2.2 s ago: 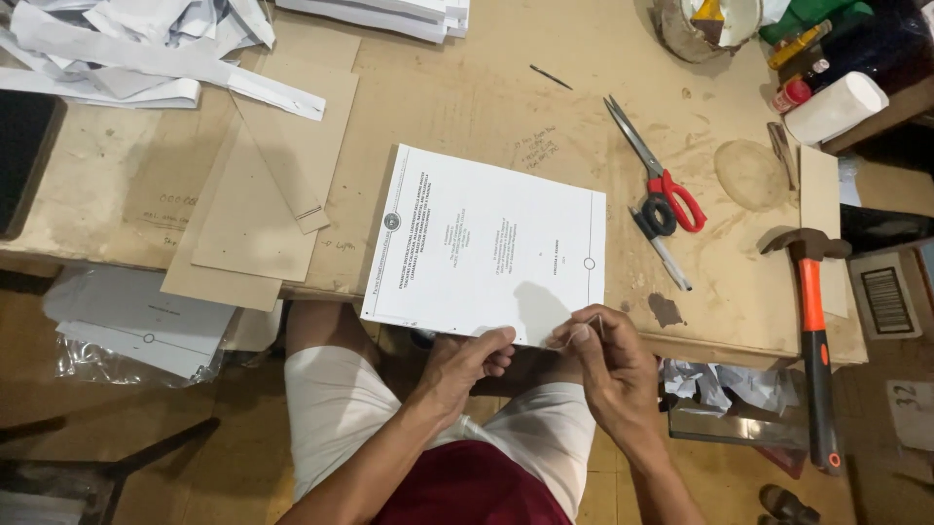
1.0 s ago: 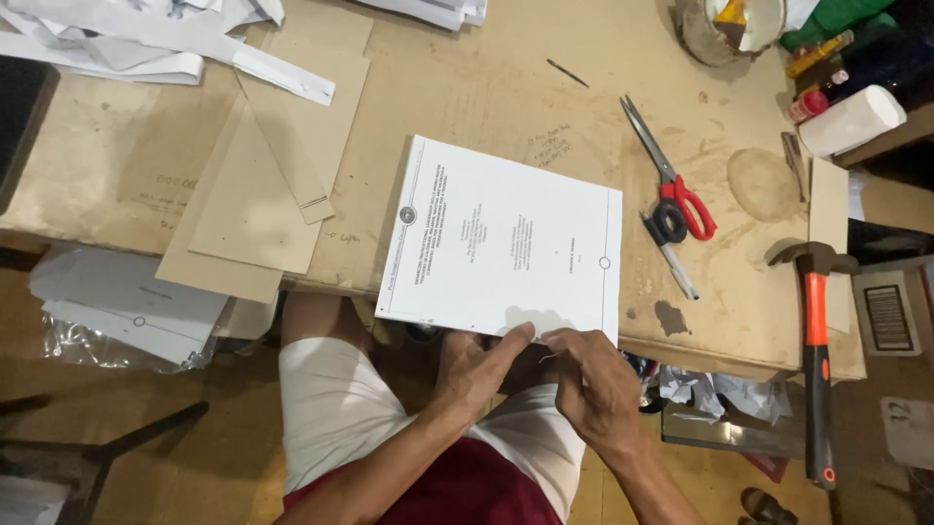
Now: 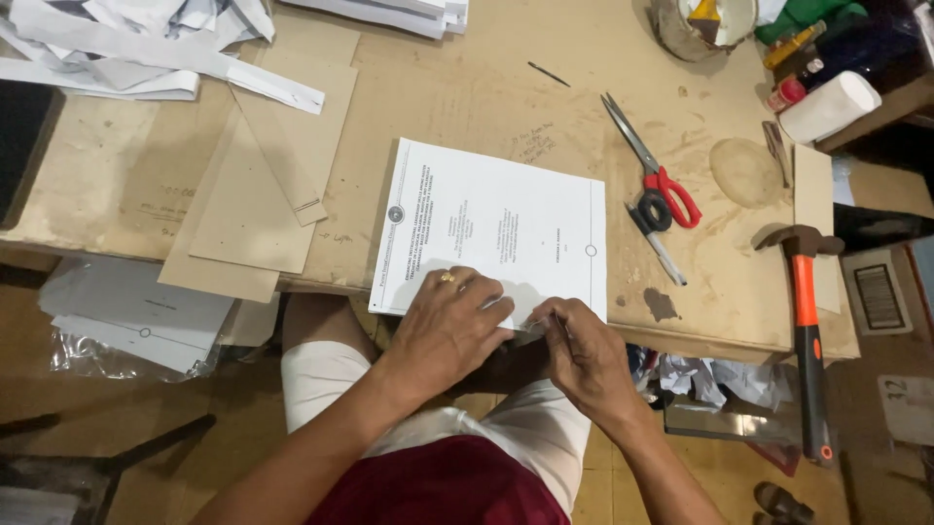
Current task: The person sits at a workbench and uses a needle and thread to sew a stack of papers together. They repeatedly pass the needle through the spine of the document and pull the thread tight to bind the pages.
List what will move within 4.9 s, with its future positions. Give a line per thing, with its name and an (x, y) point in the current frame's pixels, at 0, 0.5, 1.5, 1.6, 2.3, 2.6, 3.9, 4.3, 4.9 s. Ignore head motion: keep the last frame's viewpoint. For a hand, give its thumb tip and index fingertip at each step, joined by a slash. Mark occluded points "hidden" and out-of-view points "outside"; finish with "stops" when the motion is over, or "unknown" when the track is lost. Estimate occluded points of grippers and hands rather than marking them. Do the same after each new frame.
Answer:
sewing needle with white thread: (531, 325) (539, 317) (540, 327) (541, 326) (542, 320) (540, 315) (529, 324) (533, 318) (529, 355)
left hand: (504, 332)/(508, 310) (511, 330)/(506, 313) (506, 331)/(502, 317) (508, 330)/(502, 318) (510, 324)/(497, 319) (511, 324)/(497, 320) (502, 319)/(512, 305) (504, 312)/(514, 300) (491, 311)/(518, 298)
right hand: (546, 317)/(533, 313) (549, 309)/(534, 309) (552, 319)/(540, 315) (557, 316)/(546, 313) (559, 309)/(549, 303) (552, 305)/(541, 301) (539, 324)/(527, 325) (576, 356)/(574, 339) (496, 364)/(487, 356)

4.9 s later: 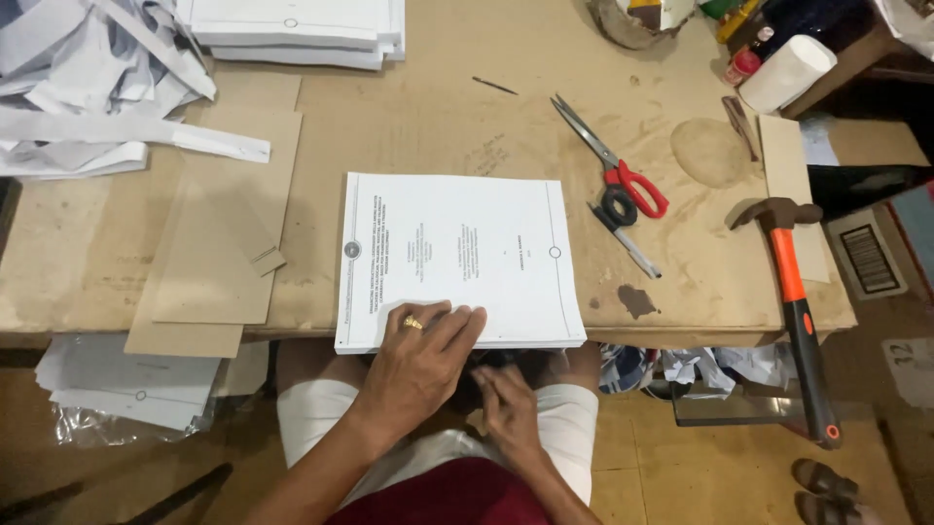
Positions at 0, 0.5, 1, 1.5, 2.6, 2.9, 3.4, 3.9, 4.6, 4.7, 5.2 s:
sewing needle with white thread: (503, 368) (507, 393) (527, 401) (559, 404) (585, 391) (563, 401) (520, 381) (508, 378) (513, 379) (510, 380) (500, 354)
left hand: (455, 329)/(479, 313) (459, 331)/(482, 314) (477, 355)/(490, 324) (475, 347)/(484, 321) (497, 387)/(501, 375) (472, 348)/(459, 351) (421, 282)/(409, 297) (439, 296)/(433, 286) (473, 345)/(478, 340) (457, 351)/(467, 357) (349, 285)/(368, 293)
right hand: (480, 379)/(470, 372) (538, 442)/(520, 438) (570, 399)/(551, 395) (605, 411)/(591, 404) (578, 409)/(572, 403) (555, 410)/(551, 403) (524, 387)/(523, 368) (513, 385)/(515, 408) (522, 392)/(521, 410) (521, 394)/(515, 408) (501, 369)/(492, 369)

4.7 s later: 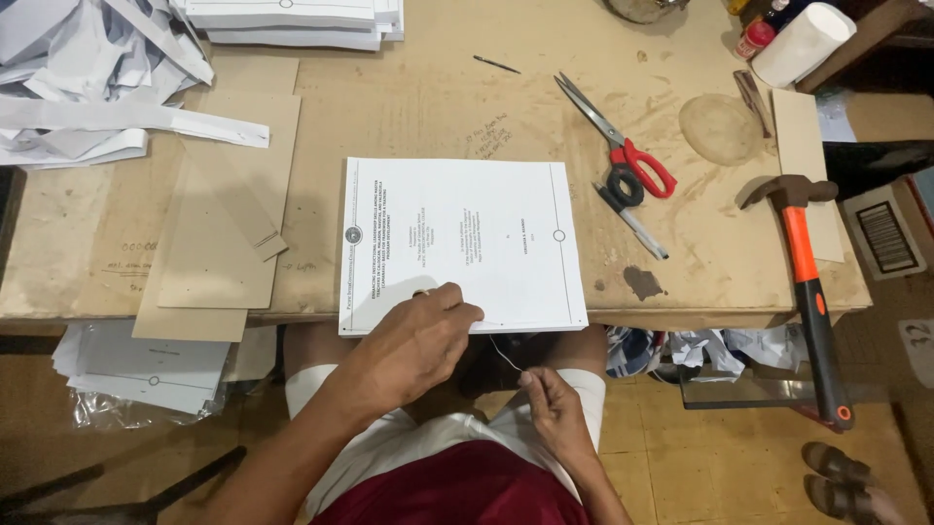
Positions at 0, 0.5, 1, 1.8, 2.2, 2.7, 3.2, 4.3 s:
sewing needle with white thread: (514, 363) (503, 337) (523, 338) (529, 370) (555, 388) (507, 400) (506, 420) (535, 452)
left hand: (458, 334)/(468, 340) (349, 270)/(367, 277) (325, 264)/(339, 262) (431, 315)/(432, 272) (502, 411)/(513, 406) (544, 472)/(570, 470) (489, 455)/(502, 449) (519, 463)/(525, 462)
right hand: (525, 377)/(519, 391) (504, 352)/(495, 352) (495, 338)/(493, 341) (542, 390)/(534, 389) (589, 404)/(587, 401) (542, 464)/(543, 470) (527, 452)/(519, 453) (562, 425)/(578, 378)

